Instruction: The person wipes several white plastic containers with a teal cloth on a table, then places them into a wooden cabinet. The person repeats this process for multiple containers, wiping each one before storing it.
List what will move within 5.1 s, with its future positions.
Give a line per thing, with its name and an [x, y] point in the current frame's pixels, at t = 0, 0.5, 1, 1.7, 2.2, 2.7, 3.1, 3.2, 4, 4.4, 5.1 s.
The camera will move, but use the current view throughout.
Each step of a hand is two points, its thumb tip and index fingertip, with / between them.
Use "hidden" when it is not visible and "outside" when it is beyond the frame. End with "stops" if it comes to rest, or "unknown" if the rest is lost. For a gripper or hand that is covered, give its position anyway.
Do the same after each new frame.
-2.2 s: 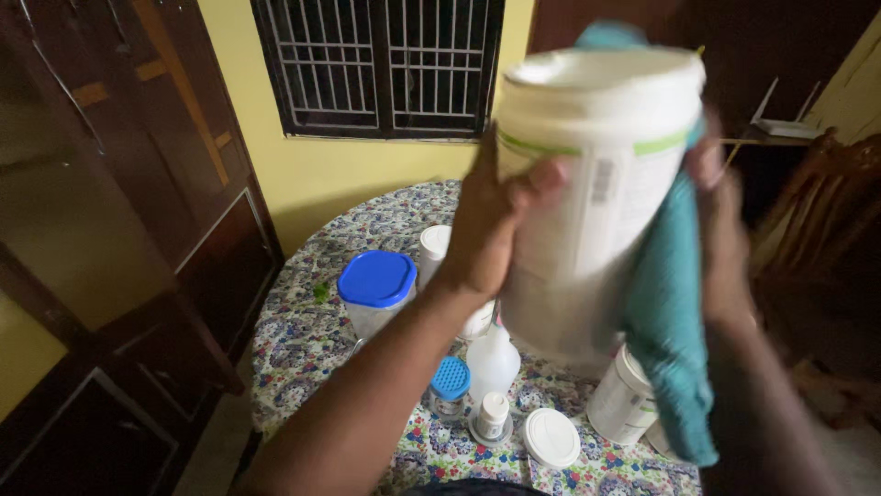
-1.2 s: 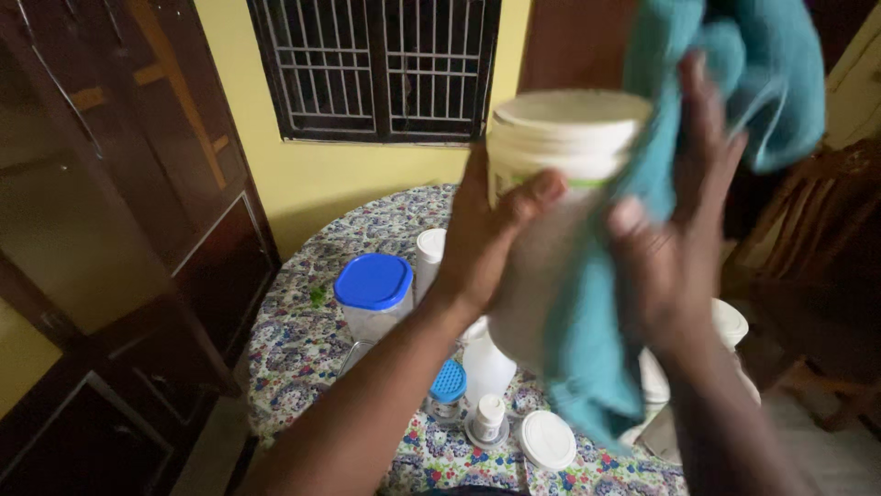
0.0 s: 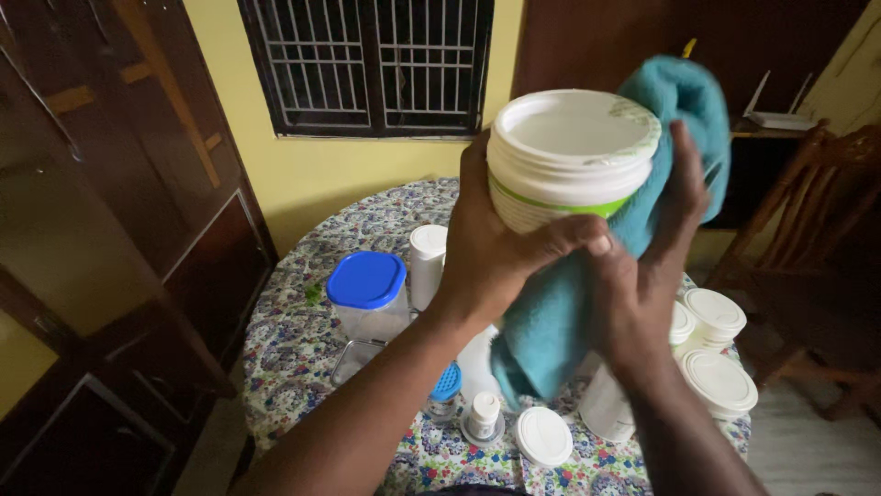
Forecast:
white plastic container with green-striped label: [567, 193] [564, 223] [523, 176] [558, 213] [506, 218] [371, 323] [370, 331] [373, 328] [367, 307] stops
white round screw lid: [544, 437] [544, 437] [544, 437] [544, 437] [544, 437] [544, 437] [544, 437] [544, 437] [546, 426] [564, 404] [541, 122]
teal cloth: [613, 241] [670, 329] [601, 335] [635, 322] [578, 338] [630, 271] [647, 278] [654, 280] [646, 264] [672, 228] [587, 199]
left hand: [582, 216]/[525, 128] [547, 229]/[517, 130] [572, 254]/[461, 139] [566, 247]/[503, 141] [530, 280]/[454, 171] [401, 331]/[329, 296] [397, 344]/[325, 315] [396, 348]/[322, 316] [539, 471]/[545, 410] [549, 437]/[536, 378] [511, 102]/[557, 106]
right hand: [592, 224]/[678, 130] [610, 272]/[597, 234] [545, 334]/[557, 311] [573, 284]/[569, 271] [539, 306]/[532, 292] [603, 235]/[589, 218] [592, 218]/[580, 202] [599, 212]/[587, 197] [628, 189]/[614, 160] [687, 186]/[675, 119] [593, 143]/[581, 85]

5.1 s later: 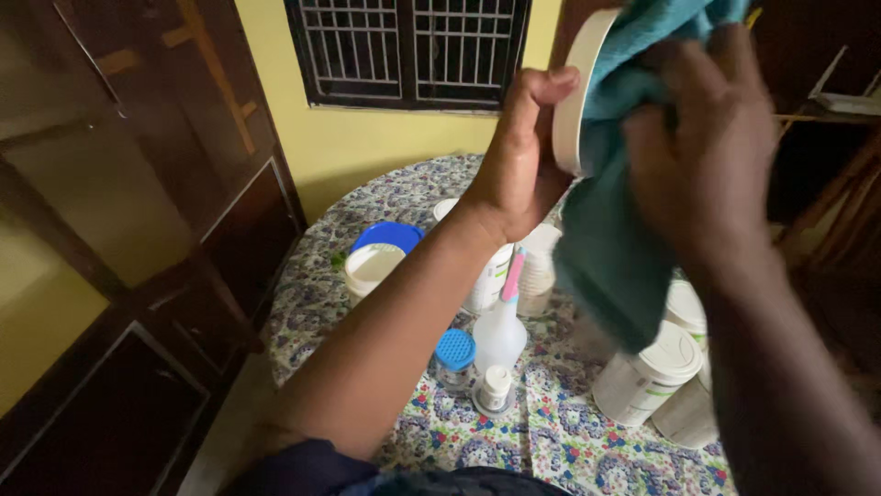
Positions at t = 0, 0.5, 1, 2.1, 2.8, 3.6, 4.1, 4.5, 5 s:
white plastic container with green-striped label: [373, 273] [373, 273] [373, 273] [373, 273] [373, 273] [373, 273] [394, 307] [324, 244] [151, 268]
white round screw lid: [581, 94] [544, 91] [542, 74] [512, 107] [456, 189] [392, 201] [380, 260] [373, 192] [379, 123]
teal cloth: [626, 179] [590, 174] [628, 171] [560, 162] [518, 299] [598, 412] stops
left hand: [550, 72]/[600, 77] [515, 66]/[572, 57] [500, 56]/[506, 49] [484, 113]/[501, 131] [455, 168]/[472, 182] [388, 205]/[393, 203] [432, 308]/[396, 259] [436, 253]/[378, 186] [462, 199]/[395, 98]
right hand: [637, 119]/[629, 53] [578, 155]/[591, 95] [640, 136]/[683, 106] [547, 162]/[573, 83] [501, 285]/[509, 252] [405, 248]/[417, 153] [418, 291]/[382, 231] [426, 234]/[399, 153] [468, 68]/[501, 92]

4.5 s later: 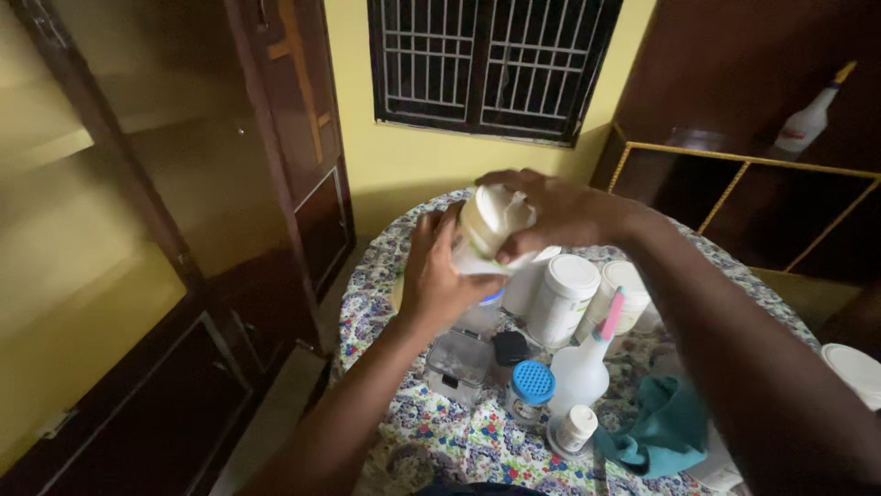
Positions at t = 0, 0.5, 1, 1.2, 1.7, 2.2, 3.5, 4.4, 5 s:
white plastic container with green-striped label: [461, 259] [514, 252] [534, 253] [534, 251] [553, 241] [585, 209] [298, 277] outside outside
white round screw lid: [498, 218] [549, 155] [617, 123] [597, 145] [615, 174] [596, 60] hidden hidden outside
left hand: [504, 281]/[459, 210] [560, 234]/[508, 134] [558, 235]/[526, 128] [585, 245]/[540, 110] [603, 254]/[560, 123] [601, 186]/[529, 52] [315, 144]/[279, 25] outside outside
right hand: [505, 262]/[486, 182] [579, 114]/[596, 138] [625, 184]/[581, 54] [615, 201]/[577, 82] [612, 201]/[598, 102] [679, 83]/[651, 78] [409, 262]/[491, 84] outside outside

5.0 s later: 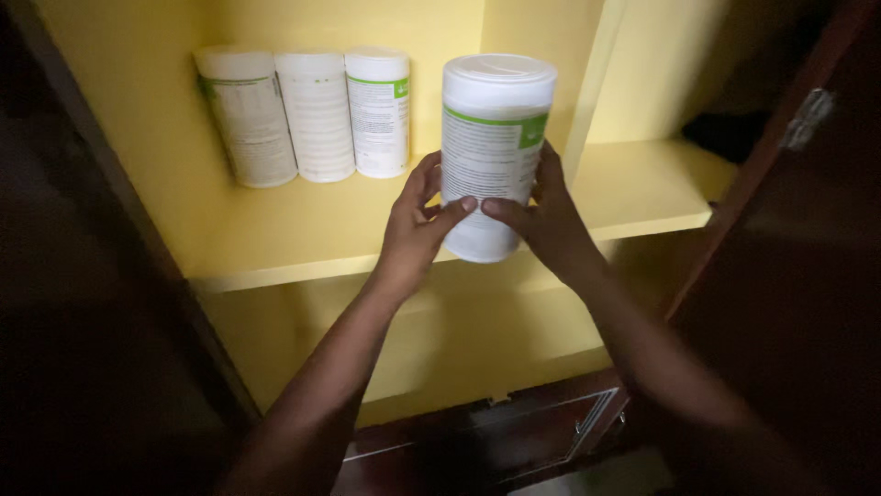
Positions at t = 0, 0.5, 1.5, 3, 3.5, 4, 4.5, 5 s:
white plastic container with green-striped label: [491, 161] [464, 147] [439, 157] [448, 119] [448, 119] [448, 119] hidden hidden
white round screw lid: [500, 74] [470, 95] hidden [454, 70] hidden hidden hidden hidden
left hand: [473, 202]/[445, 151] [455, 195]/[420, 167] [450, 202]/[438, 185] [439, 202]/[432, 187] [444, 202]/[437, 187] [543, 248]/[539, 222] outside unknown
right hand: [489, 206]/[528, 134] [455, 176]/[491, 130] [438, 156]/[467, 144] [439, 201]/[478, 183] [461, 246]/[483, 222] [611, 294]/[665, 199] unknown

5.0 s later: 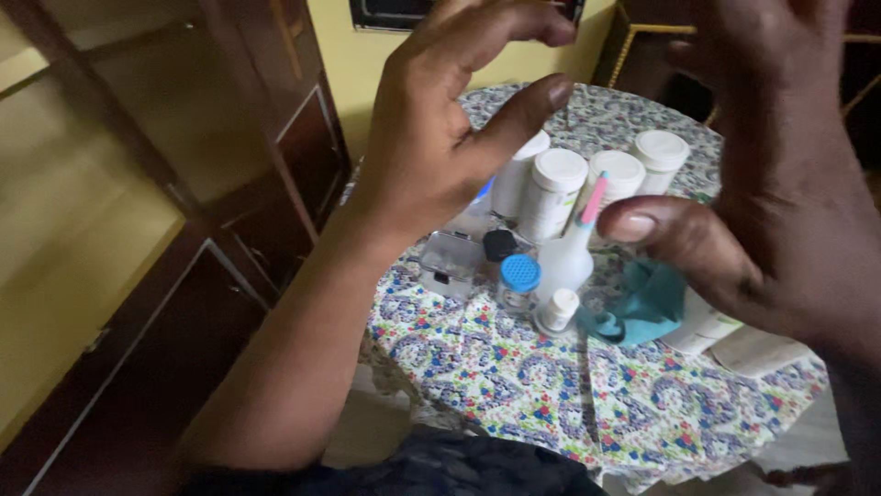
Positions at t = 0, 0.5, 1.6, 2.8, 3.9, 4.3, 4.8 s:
teal cloth: [640, 303] [640, 303] [686, 296] outside [724, 276] stops
white plastic container with green and grey label: [705, 328] [705, 328] [705, 328] [685, 327] [575, 202] [558, 172] [543, 220]
white round screw lid: hidden [740, 271] [740, 271] [713, 267] [696, 165] [695, 121] [666, 205]
left hand: [571, 81]/[548, 30] [647, 130]/[636, 25] [658, 335]/[652, 317] [737, 304]/[710, 239] [676, 229]/[697, 84] [642, 210]/[672, 59] [619, 259]/[657, 132]
right hand: [586, 226]/outside [715, 198]/outside outside outside [708, 176]/[728, 76] [705, 134]/[716, 54] [687, 203]/[689, 139]

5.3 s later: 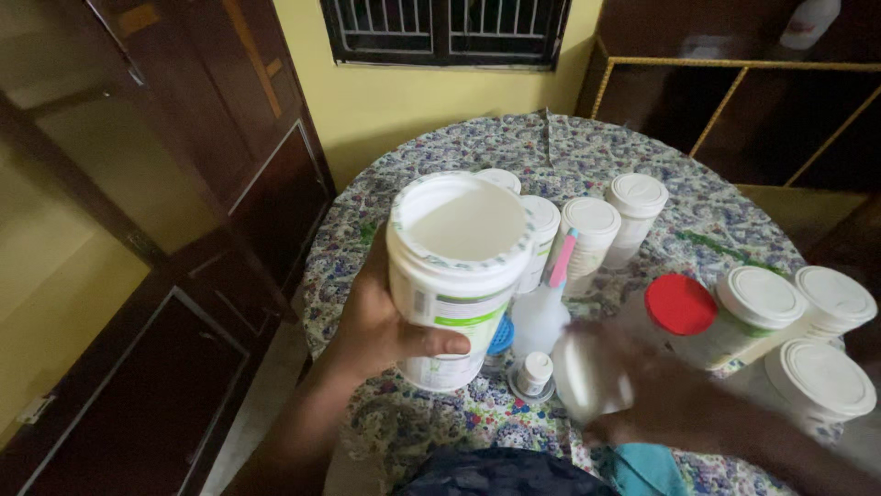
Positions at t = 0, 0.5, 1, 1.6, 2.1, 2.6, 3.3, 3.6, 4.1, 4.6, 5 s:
teal cloth: [647, 471] [647, 471] [608, 388] [692, 413] [696, 288] [633, 215] hidden [587, 364] [642, 267] hidden [567, 273]
white plastic container with green and grey label: [454, 282] [466, 316] [502, 313] [520, 308] [548, 244] [501, 152] [510, 338] [486, 250] [555, 437] [522, 272] [462, 258]
white round screw lid: [589, 375] [590, 355] [575, 326] [575, 326] [575, 326] [575, 326] [575, 326] [575, 326] [575, 326] hidden hidden
left hand: [463, 349]/[426, 209] [454, 379]/[423, 265] [477, 369]/[437, 258] [496, 342]/[457, 232] [535, 261]/[498, 167] [507, 214]/[477, 77] [482, 250]/[454, 146] [489, 244]/[472, 154] [537, 405]/[533, 201] [500, 291]/[472, 154] [463, 293]/[463, 157]
right hand: [593, 430]/[587, 329] [572, 374]/[579, 335] [581, 398]/[602, 357] [676, 381]/[652, 356] [562, 361]/[610, 268] [477, 316]/[579, 187] [573, 285]/[617, 186] [484, 363]/[576, 258] [621, 273]/[659, 139] [586, 289]/[604, 233] [530, 298]/[643, 155]

